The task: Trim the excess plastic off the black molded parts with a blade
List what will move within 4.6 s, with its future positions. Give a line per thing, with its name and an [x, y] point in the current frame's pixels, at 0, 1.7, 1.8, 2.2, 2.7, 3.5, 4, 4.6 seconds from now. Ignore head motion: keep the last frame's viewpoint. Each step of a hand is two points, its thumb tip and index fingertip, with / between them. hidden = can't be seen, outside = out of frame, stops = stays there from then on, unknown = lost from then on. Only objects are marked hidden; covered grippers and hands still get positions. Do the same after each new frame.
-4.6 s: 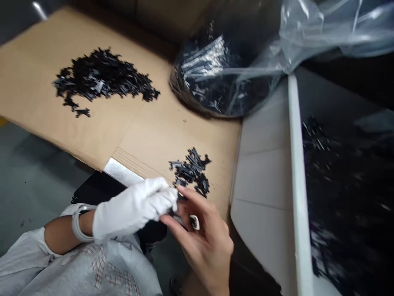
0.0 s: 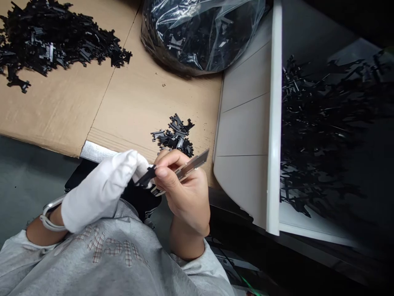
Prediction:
utility knife: [182, 172] [154, 196] [158, 192] [155, 196] [159, 191] [159, 190] [161, 183] [178, 183]
black molded plastic part: [147, 176] hidden [147, 178] [144, 168] [145, 167] [146, 162] [141, 160] [156, 165]
right hand: [144, 166]/[155, 177] [143, 200]/[140, 179] [145, 198]/[143, 178] [142, 201]/[140, 177] [146, 197]/[147, 175] [148, 196]/[144, 175] [150, 187]/[150, 166] [148, 169]/[151, 157]

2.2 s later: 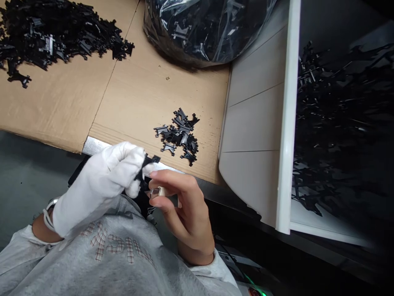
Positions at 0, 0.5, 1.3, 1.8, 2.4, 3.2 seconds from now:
utility knife: [159, 192] [163, 188] [163, 186] [165, 179] [183, 179] [222, 153]
black molded plastic part: [147, 164] [148, 163] [149, 158] [144, 155] [159, 161] hidden
left hand: [145, 150]/[137, 177] [144, 156]/[132, 172] [144, 159]/[135, 168] [142, 151]/[132, 167] [158, 152]/[152, 165] [51, 114]/[42, 112]
right hand: [145, 198]/[143, 173] [149, 194]/[150, 171] [151, 193]/[147, 171] [153, 183]/[153, 161] [150, 165]/[154, 153] [192, 139]/[210, 131]

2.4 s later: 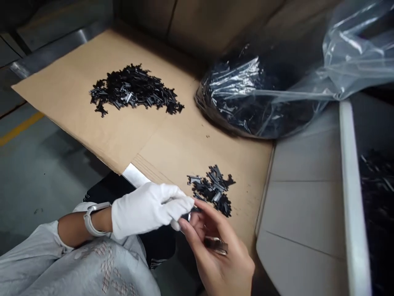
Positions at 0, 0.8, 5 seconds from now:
utility knife: [214, 244] [261, 233] [206, 252]
black molded plastic part: hidden [103, 127] [183, 226]
left hand: [193, 204]/[181, 213] [108, 134]/[104, 131] [180, 216]/[171, 241]
right hand: [180, 212]/[187, 201] [227, 203]/[247, 200] [184, 251]/[185, 220]

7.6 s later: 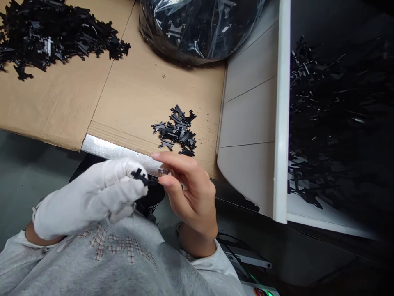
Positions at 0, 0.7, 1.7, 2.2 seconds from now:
utility knife: [166, 173] [191, 169] [171, 173] [159, 180]
black molded plastic part: [141, 177] [146, 175] [144, 170] [142, 168]
right hand: [150, 182]/[148, 159] [165, 162]/[150, 171] [174, 193]/[151, 147] [146, 183]/[138, 165]

